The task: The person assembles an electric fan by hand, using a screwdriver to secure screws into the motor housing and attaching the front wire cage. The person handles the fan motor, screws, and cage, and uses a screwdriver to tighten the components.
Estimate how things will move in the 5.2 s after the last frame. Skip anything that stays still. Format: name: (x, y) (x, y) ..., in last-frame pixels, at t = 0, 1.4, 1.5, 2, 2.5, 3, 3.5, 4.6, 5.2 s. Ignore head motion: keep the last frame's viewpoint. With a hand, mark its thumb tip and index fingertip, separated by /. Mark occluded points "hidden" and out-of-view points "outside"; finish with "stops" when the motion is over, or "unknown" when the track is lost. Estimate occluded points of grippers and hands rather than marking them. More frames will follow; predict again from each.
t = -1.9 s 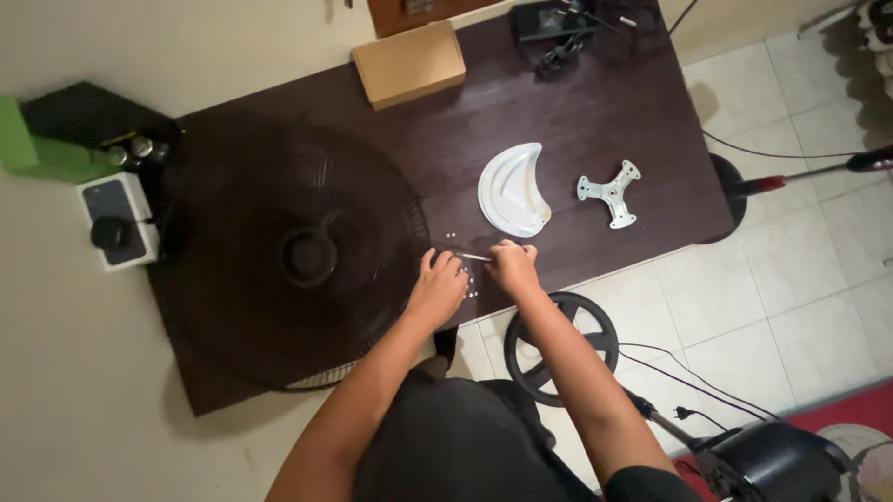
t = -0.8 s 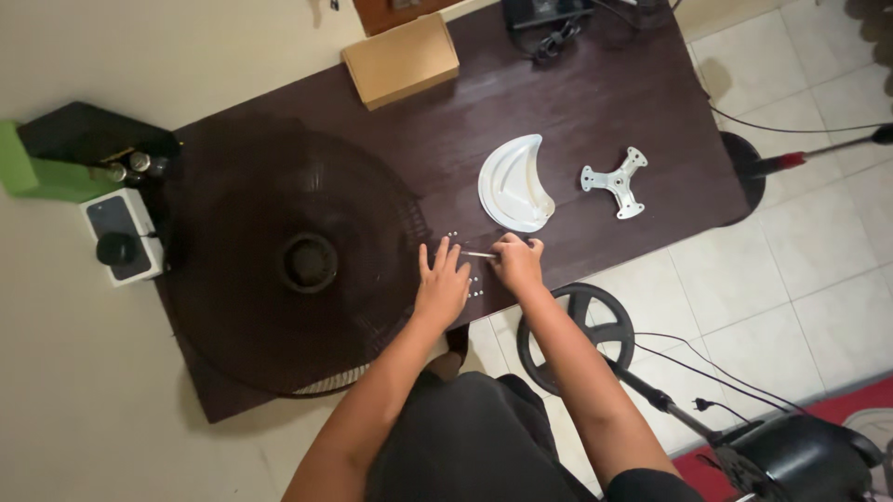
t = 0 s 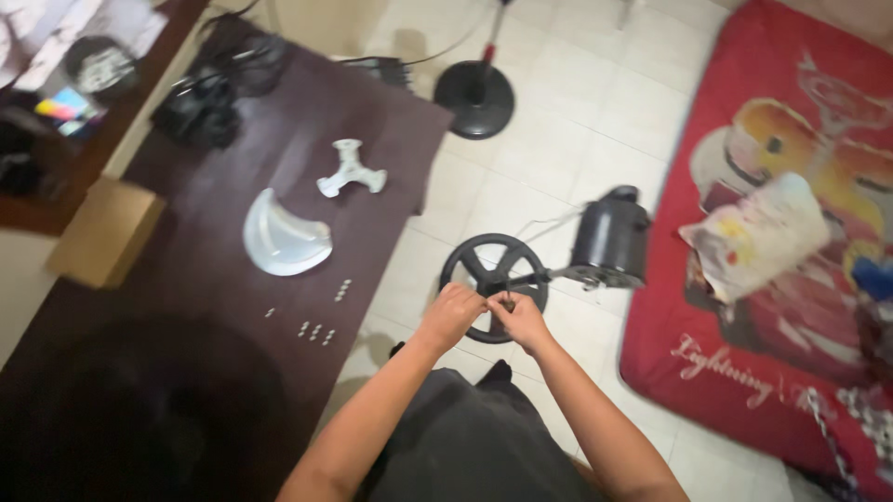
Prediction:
yellow-handled screwdriver: (508, 297) (558, 319) (559, 318) (584, 320) (592, 302) stops
small silver screw: (484, 300) (548, 286) (550, 283) (586, 295) (590, 274) (588, 275) (590, 274) hidden hidden
left hand: (483, 310)/(480, 308) (541, 280)/(546, 284) (542, 279)/(548, 283) (584, 288)/(582, 290) (587, 277)/(587, 278) (583, 276)/(583, 274) (584, 275)/(584, 272) (578, 275)/(582, 272) (577, 274)/(581, 272)
right hand: (489, 303)/(486, 307) (554, 337)/(551, 323) (553, 334)/(551, 320) (579, 324)/(571, 319) (583, 310)/(586, 301) (586, 309)/(589, 299) (586, 308)/(586, 299) (590, 309)/(580, 310) (586, 308)/(587, 312)

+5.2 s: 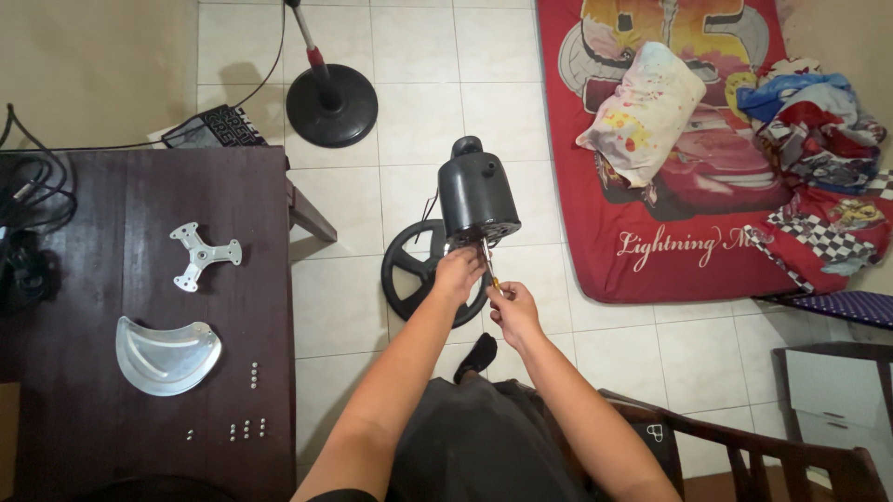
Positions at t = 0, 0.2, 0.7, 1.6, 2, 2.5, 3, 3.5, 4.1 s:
left hand: (472, 253)/(477, 249) (471, 254)/(475, 249) (472, 253)/(478, 245) (470, 254)/(479, 248) (470, 257)/(478, 249) (471, 257)/(479, 248) (461, 250)/(434, 239) (475, 244)/(474, 162) (474, 243)/(483, 169)

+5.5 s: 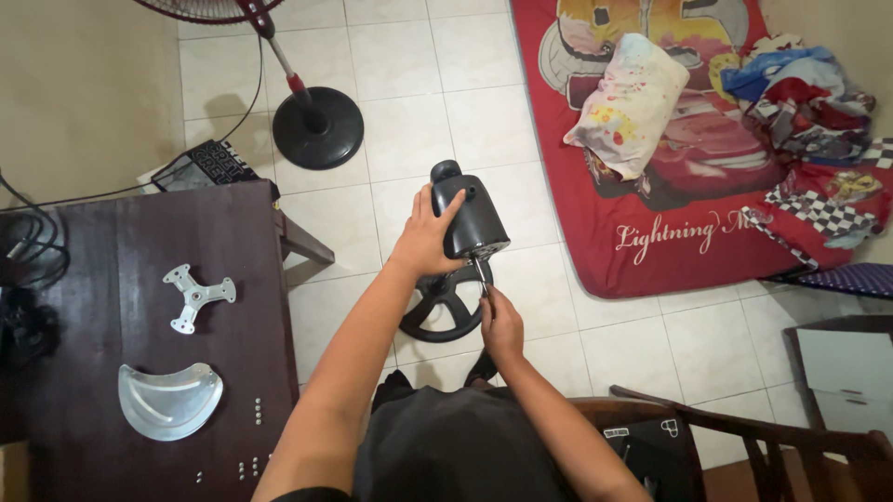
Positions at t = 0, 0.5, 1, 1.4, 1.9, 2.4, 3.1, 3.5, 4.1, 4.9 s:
yellow-handled screwdriver: (486, 289) (487, 288) (487, 289) (477, 310) (310, 386) outside (165, 500) (268, 447) (423, 394) (446, 394)
small silver screw: (199, 478) (199, 478) (199, 478) (199, 478) (199, 478) (199, 478) outside (284, 441) (421, 351) (429, 337)
left hand: (465, 265)/(464, 190) (461, 268)/(464, 196) (460, 268)/(462, 196) (453, 282)/(429, 211) (299, 435)/(253, 418) outside outside outside (397, 374)/(399, 373) (417, 355)/(424, 356)
right hand: (484, 302)/(489, 288) (489, 295)/(485, 295) (488, 295)/(485, 297) (475, 314)/(478, 310) (321, 392)/(319, 383) outside outside (259, 467)/(266, 464) (429, 413)/(418, 406) (449, 413)/(443, 393)

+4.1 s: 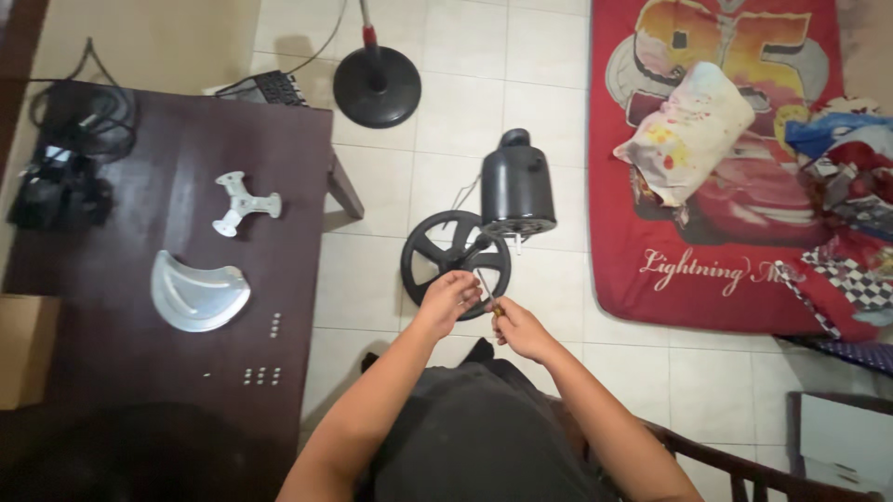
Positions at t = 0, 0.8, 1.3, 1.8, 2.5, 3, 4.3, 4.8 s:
yellow-handled screwdriver: (493, 300) (516, 302) (498, 291) (501, 278) (501, 273) stops
small silver screw: (476, 282) (486, 272) (482, 264) (488, 260) (487, 257) (488, 254) hidden hidden
left hand: (470, 279)/(470, 279) (490, 267)/(496, 270) (486, 255)/(489, 260) (489, 251)/(491, 250) (485, 253)/(488, 248) (491, 248)/(490, 246) (498, 229)/(513, 140) (506, 226)/(513, 144)
right hand: (496, 317)/(485, 311) (518, 318)/(512, 302) (494, 293)/(488, 289) (497, 282)/(492, 278) (500, 276)/(494, 271) (495, 279)/(499, 283) (497, 282)/(506, 283) (506, 279)/(507, 284)

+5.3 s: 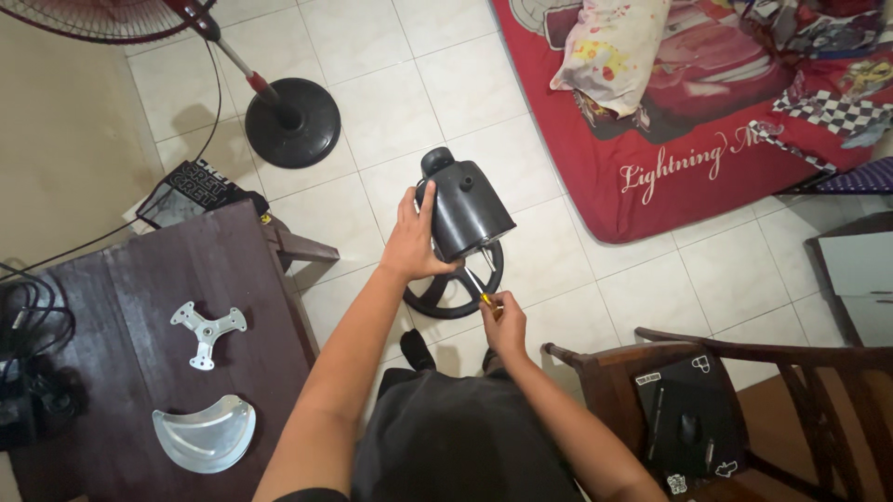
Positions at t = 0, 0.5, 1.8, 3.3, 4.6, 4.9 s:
right hand: (481, 303)/(491, 303) (482, 296)/(486, 297) (482, 296)/(489, 295) (481, 290)/(476, 295) (477, 284)/(476, 293) (477, 285)/(470, 299)

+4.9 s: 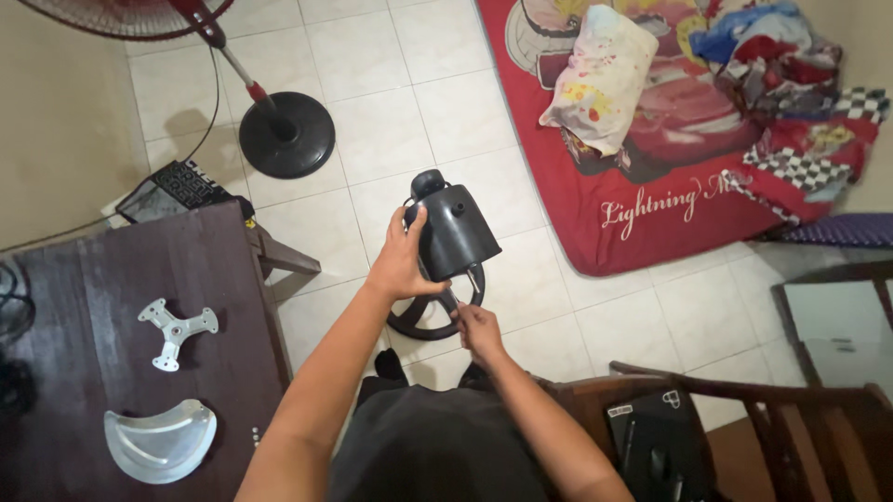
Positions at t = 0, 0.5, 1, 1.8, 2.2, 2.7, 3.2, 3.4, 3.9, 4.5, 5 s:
yellow-handled screwdriver: (459, 308) (482, 324) (427, 339) outside outside (265, 455) (394, 386) (457, 366) (539, 342) (530, 331) (509, 316)
small silver screw: hidden outside outside outside outside outside (379, 397) (434, 357) (507, 310) (500, 301) (488, 284)
left hand: (445, 288)/(422, 206) (437, 298)/(413, 211) (399, 366)/(356, 336) outside outside outside (380, 403)/(376, 401) (435, 353)/(438, 356) (499, 310)/(506, 310) (493, 299)/(498, 300) (485, 282)/(485, 281)
right hand: (463, 305)/(455, 318) (480, 328)/(485, 328) (438, 349)/(436, 346) outside outside (261, 475)/(269, 471) (393, 403)/(396, 394) (468, 383)/(460, 378) (548, 362)/(536, 338) (531, 350)/(526, 326) (506, 330)/(504, 309)

